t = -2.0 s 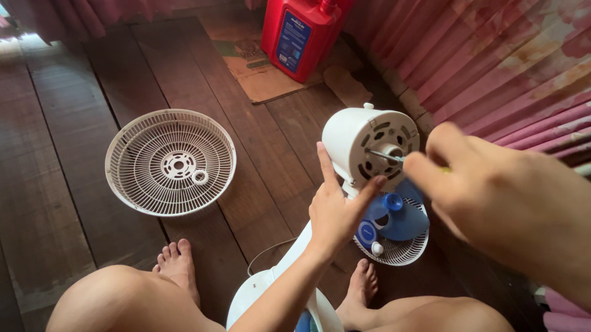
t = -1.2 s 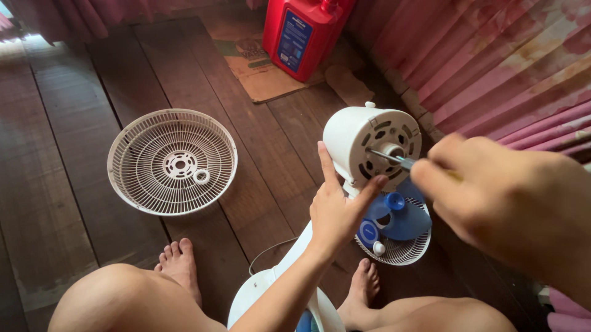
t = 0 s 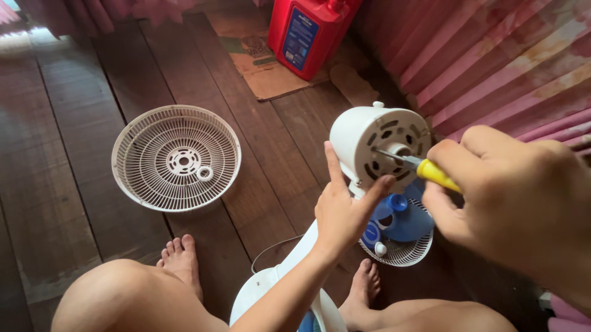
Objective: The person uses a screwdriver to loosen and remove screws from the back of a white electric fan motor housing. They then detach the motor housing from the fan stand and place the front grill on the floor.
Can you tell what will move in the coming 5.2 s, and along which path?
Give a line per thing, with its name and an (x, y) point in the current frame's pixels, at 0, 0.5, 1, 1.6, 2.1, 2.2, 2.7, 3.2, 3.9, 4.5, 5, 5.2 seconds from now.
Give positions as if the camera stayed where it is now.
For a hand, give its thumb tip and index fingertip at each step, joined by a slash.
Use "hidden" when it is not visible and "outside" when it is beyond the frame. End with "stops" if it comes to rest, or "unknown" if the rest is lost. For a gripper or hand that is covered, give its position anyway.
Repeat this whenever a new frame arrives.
yellow-handled screwdriver: (423, 168) (424, 172) (422, 172) (440, 175) (485, 116) (467, 121) (418, 87) (390, 103) (379, 115) (359, 182) (315, 232) (309, 241)
white fan body with motor and stand: (362, 175) (364, 175) (365, 178) (360, 176) (368, 139) (369, 131) (343, 116) (326, 123) (321, 135) (311, 135) stops
left hand: (388, 179)/(320, 144) (389, 182)/(321, 143) (392, 186)/(325, 145) (394, 198)/(315, 139) (395, 168)/(320, 86) (391, 160)/(320, 75) (352, 143)/(313, 64) (334, 148)/(314, 94) (331, 160)/(303, 98) (294, 155)/(279, 134) (255, 214)/(244, 209) (246, 223)/(231, 215)
right hand: (431, 187)/(442, 168) (432, 192)/(429, 174) (424, 183)/(435, 167) (435, 188)/(449, 172) (464, 129)/(448, 126) (466, 113)/(435, 118) (402, 101)/(384, 97) (367, 119)/(362, 109) (366, 122)/(353, 123) (362, 174)/(351, 173) (306, 229)/(314, 224) (300, 239)/(307, 235)

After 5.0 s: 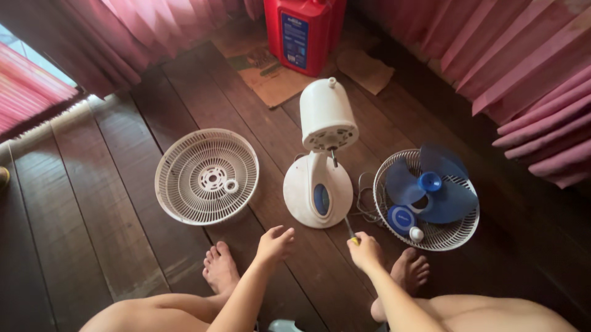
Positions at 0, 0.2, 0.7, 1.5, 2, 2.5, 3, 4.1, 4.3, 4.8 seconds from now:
yellow-handled screwdriver: (354, 239) (350, 249) (343, 258) (348, 264) (349, 282) (348, 274) (348, 266) stops
white round fan grille: (208, 177) (208, 177) (208, 177) (208, 182) (221, 188) (233, 196) (212, 153) (327, 123) (358, 130) (370, 140)
white plastic ring nut: (231, 186) (231, 186) (231, 186) (231, 186) (240, 198) (251, 209) (232, 176) (318, 127) (364, 100) (258, 174)
left hand: (293, 229)/(284, 225) (288, 238)/(274, 232) (286, 238)/(272, 231) (218, 224)/(216, 234) (230, 236)/(226, 234) (227, 244)/(225, 247) (184, 224)/(187, 226) (355, 184)/(366, 136) (358, 151)/(349, 106) (267, 173)/(254, 171)
right hand: (347, 236)/(355, 229) (342, 247)/(350, 241) (336, 256)/(345, 251) (340, 260)/(350, 254) (337, 246)/(345, 242) (310, 240)/(317, 233) (279, 190)/(284, 168) (420, 202)/(413, 165) (444, 219)/(435, 180) (453, 228)/(453, 183)

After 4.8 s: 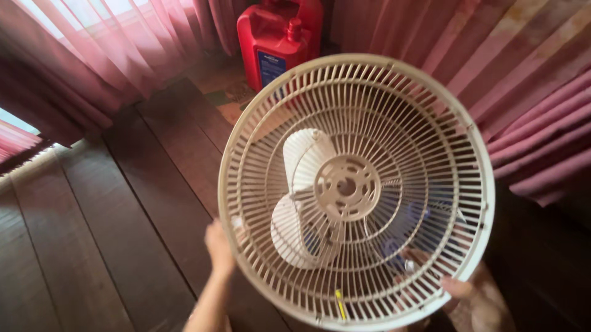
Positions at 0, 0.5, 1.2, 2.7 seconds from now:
white round fan grille: (353, 190) (322, 208) (334, 213) (335, 217)
white plastic ring nut: (236, 223) (250, 248) (277, 296) (277, 296)
left hand: (246, 220)/(233, 218) (306, 231)/(310, 237) (143, 195)/(225, 178) (249, 255)/(238, 234)
right hand: (445, 286)/(440, 231) (430, 307)/(429, 252) (446, 270)/(428, 221) (418, 232)/(413, 201)

